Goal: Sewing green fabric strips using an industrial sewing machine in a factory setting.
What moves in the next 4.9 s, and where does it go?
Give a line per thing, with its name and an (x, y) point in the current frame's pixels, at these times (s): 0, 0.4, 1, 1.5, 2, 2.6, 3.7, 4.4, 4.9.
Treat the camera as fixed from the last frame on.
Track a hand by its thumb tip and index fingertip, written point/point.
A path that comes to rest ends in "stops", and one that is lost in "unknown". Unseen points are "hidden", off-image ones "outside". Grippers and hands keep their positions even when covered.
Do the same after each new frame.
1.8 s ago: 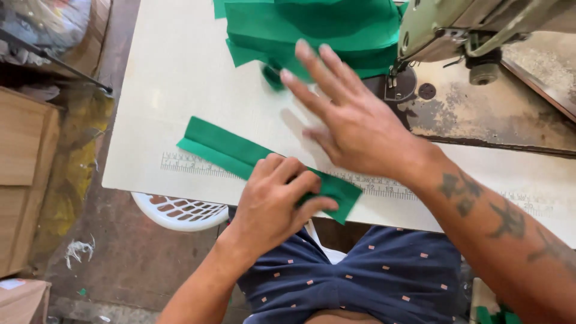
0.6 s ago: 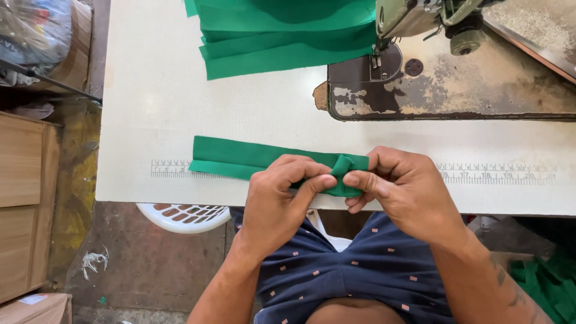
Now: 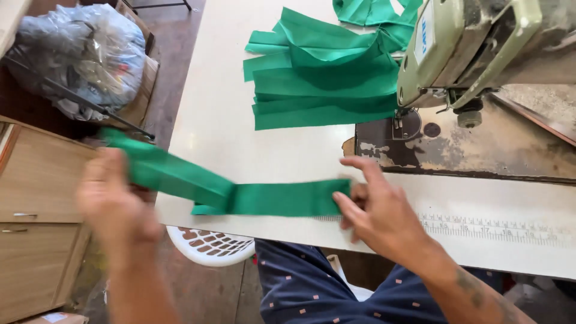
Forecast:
green fabric strip: (171, 174) (222, 187) (310, 211) (300, 208) (302, 201) (287, 170) (285, 171) (287, 168) (290, 161)
green fabric strip: (284, 198) (262, 178) stops
right hand: (337, 200)/(340, 167) (378, 188)/(391, 156) (423, 209)/(451, 185) (422, 211)/(428, 203) (402, 211)/(414, 190) (402, 217)/(394, 149) (402, 171)/(398, 141) (403, 175)/(401, 144) (399, 173)/(399, 140)

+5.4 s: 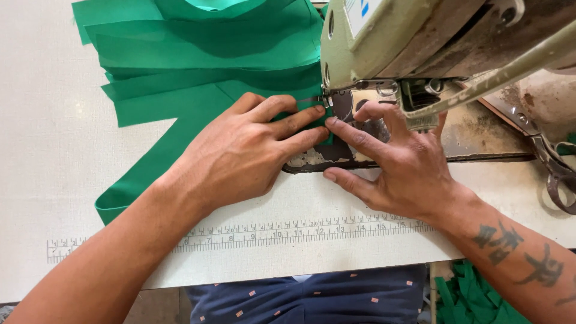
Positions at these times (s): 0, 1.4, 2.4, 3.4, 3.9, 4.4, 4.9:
green fabric strip: (193, 148) (188, 149) (180, 122) hidden hidden hidden hidden
green fabric strip: hidden hidden hidden (159, 209) (185, 181) (219, 201) (259, 225)
green fabric strip: (162, 155) (162, 155) (162, 155) (220, 178) (240, 187) (134, 156) (134, 156)
left hand: (288, 147)/(325, 127) (289, 143)/(322, 124) (282, 121)/(317, 103) (232, 217)/(226, 219) (150, 159)/(155, 160) unknown
right hand: (328, 174)/(332, 122) (332, 170)/(331, 129) outside (281, 183)/(274, 154) (276, 260)/(275, 217) (273, 236)/(285, 178) (386, 204)/(420, 170)

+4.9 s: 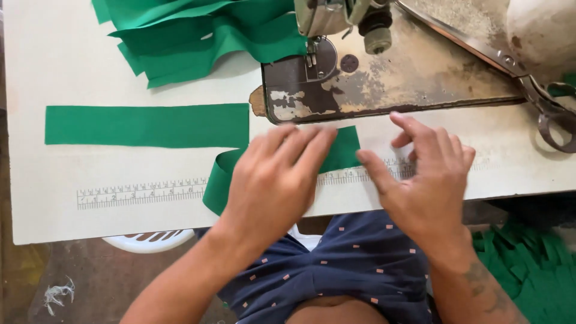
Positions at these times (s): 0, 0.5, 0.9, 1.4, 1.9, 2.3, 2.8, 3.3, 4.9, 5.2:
green fabric strip: (239, 164) (239, 160) (258, 159) (218, 94) (215, 94) (214, 94) (216, 96) (218, 97) (228, 102) (224, 92)
left hand: (320, 149)/(335, 131) (346, 132)/(341, 142) (293, 151)/(334, 134) (293, 118)/(306, 99) (295, 111)/(306, 97) (295, 111)/(306, 96) (295, 114)/(309, 95) (296, 112)/(309, 97) (282, 91)/(298, 80) (284, 92)/(292, 81)
right hand: (363, 153)/(394, 118) (353, 156)/(378, 134) (336, 183)/(339, 160) (329, 172)/(320, 107) (332, 175)/(316, 105) (330, 179)/(312, 106) (330, 110)/(328, 83) (326, 115)/(318, 87) unknown

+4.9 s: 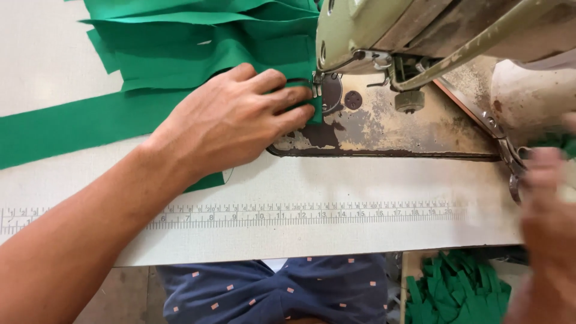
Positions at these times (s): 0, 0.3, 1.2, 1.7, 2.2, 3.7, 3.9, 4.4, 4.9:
green fabric strip: (225, 121) (221, 109) (211, 90) hidden hidden hidden hidden hidden hidden
green fabric strip: (81, 124) (81, 124) (81, 124) (127, 174) (187, 178) (186, 76) (313, 186) (276, 193) (255, 191)
green fabric strip: hidden hidden hidden (178, 136) (229, 150) (83, 139) (171, 153) (93, 135) (73, 145)
pile of sewn green fabric strips: (207, 38) (207, 38) (207, 38) (256, 30) (205, 34) stops
left hand: (287, 119)/(305, 110) (290, 121)/(300, 111) (273, 99)/(295, 83) (106, 213)/(86, 202) (171, 206)/(173, 203) (238, 201)/(232, 185) (321, 242)/(320, 213) (228, 193)/(206, 155) (384, 202)/(400, 192)

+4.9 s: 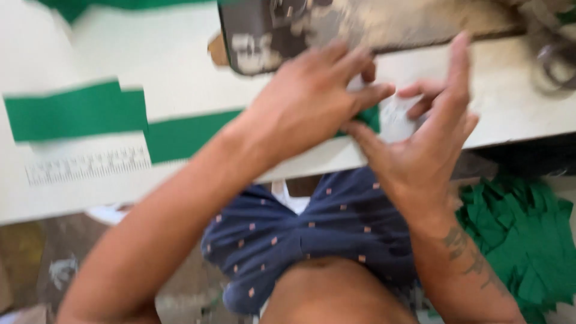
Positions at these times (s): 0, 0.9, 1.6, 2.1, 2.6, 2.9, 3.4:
green fabric strip: (243, 129) (256, 128) (264, 122) (261, 120) (227, 101) (210, 52) (208, 52)
left hand: (367, 109)/(383, 93) (350, 85)/(358, 87) (352, 91)/(369, 94) (359, 83)/(352, 98) (276, 100)/(306, 58) (246, 47)/(282, 11) (248, 40)/(265, 8)
right hand: (344, 125)/(466, 42) (340, 122)/(466, 47) (343, 116)/(490, 44) (347, 119)/(444, 60) (336, 141)/(332, 68) (319, 112)/(294, 29) (320, 130)/(285, 41)

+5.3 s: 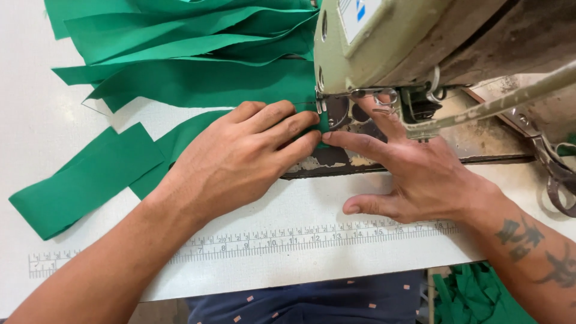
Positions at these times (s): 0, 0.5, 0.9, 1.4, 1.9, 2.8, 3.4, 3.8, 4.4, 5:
green fabric strip: (212, 131) (209, 121) (195, 107) (195, 88) (213, 94) stops
green fabric strip: (85, 180) (85, 180) (85, 180) (85, 180) (19, 220) (323, 208) (268, 219) (263, 223) (264, 228) (217, 130)
left hand: (293, 143)/(311, 133) (280, 140)/(312, 130) (284, 129)/(312, 115) (276, 118)/(302, 104) (52, 235)/(25, 211) (336, 202)/(336, 176) (194, 220)/(157, 209) (359, 192)/(398, 162) (344, 210)/(359, 186) (308, 149)/(317, 134)

